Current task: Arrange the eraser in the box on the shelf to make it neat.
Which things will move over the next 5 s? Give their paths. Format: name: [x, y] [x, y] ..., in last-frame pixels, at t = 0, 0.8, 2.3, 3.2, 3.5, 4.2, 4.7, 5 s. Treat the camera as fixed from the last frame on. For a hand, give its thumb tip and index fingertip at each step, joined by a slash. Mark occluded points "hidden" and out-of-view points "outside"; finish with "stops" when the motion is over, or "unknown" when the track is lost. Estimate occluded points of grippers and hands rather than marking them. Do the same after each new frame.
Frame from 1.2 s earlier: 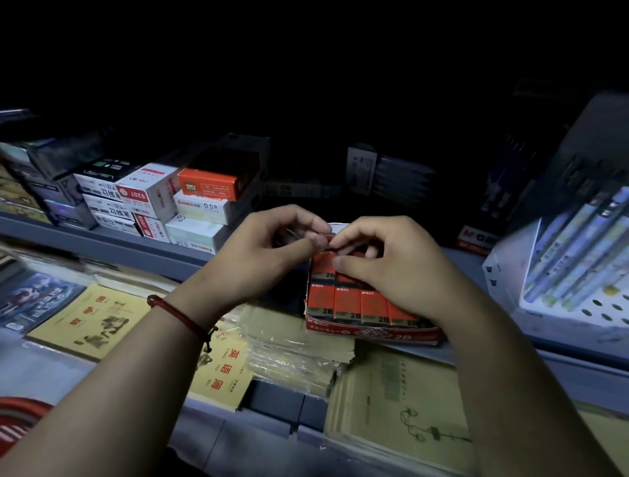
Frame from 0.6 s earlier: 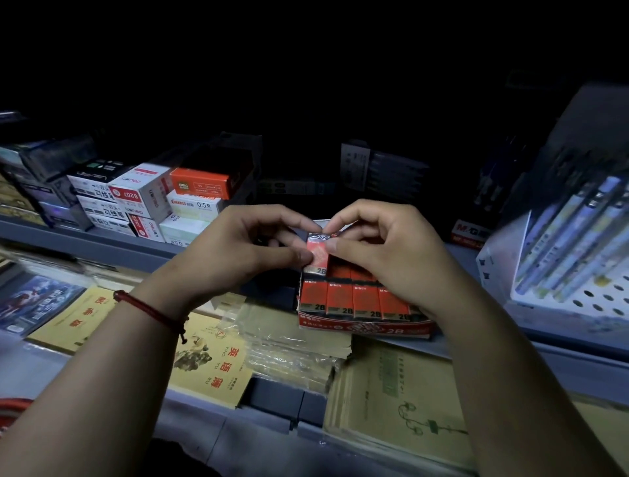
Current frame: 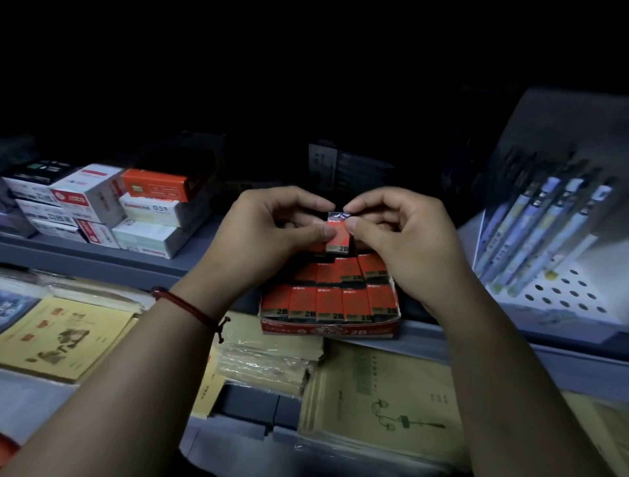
small red 2B eraser: [338, 234] [367, 237] hidden hidden hidden hidden hidden hidden
left hand: [332, 231]/[330, 209] [344, 223]/[359, 212] [342, 349]/[353, 251] [338, 332]/[355, 253] [334, 331]/[341, 254] [334, 331]/[338, 263] [327, 331]/[336, 263] [305, 336]/[308, 269]
right hand: [347, 220]/[346, 212] [378, 220]/[372, 219] [358, 342]/[354, 248] [359, 337]/[354, 255] [350, 340]/[342, 258] [353, 337]/[345, 263] stops

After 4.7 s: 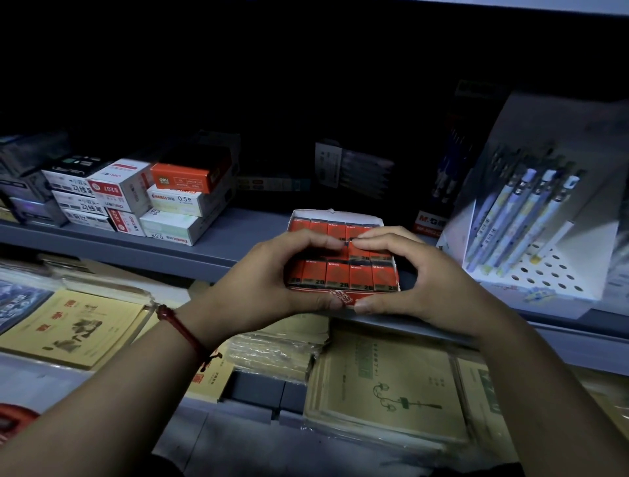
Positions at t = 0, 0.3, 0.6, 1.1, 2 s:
left hand: [337, 305]/[343, 246] [317, 308]/[319, 252] [305, 300]/[316, 254] [305, 291]/[317, 251] [296, 288]/[293, 230]
right hand: [358, 309]/[352, 246] [358, 308]/[352, 247] [357, 306]/[349, 245] [355, 300]/[346, 240] [358, 304]/[370, 218]

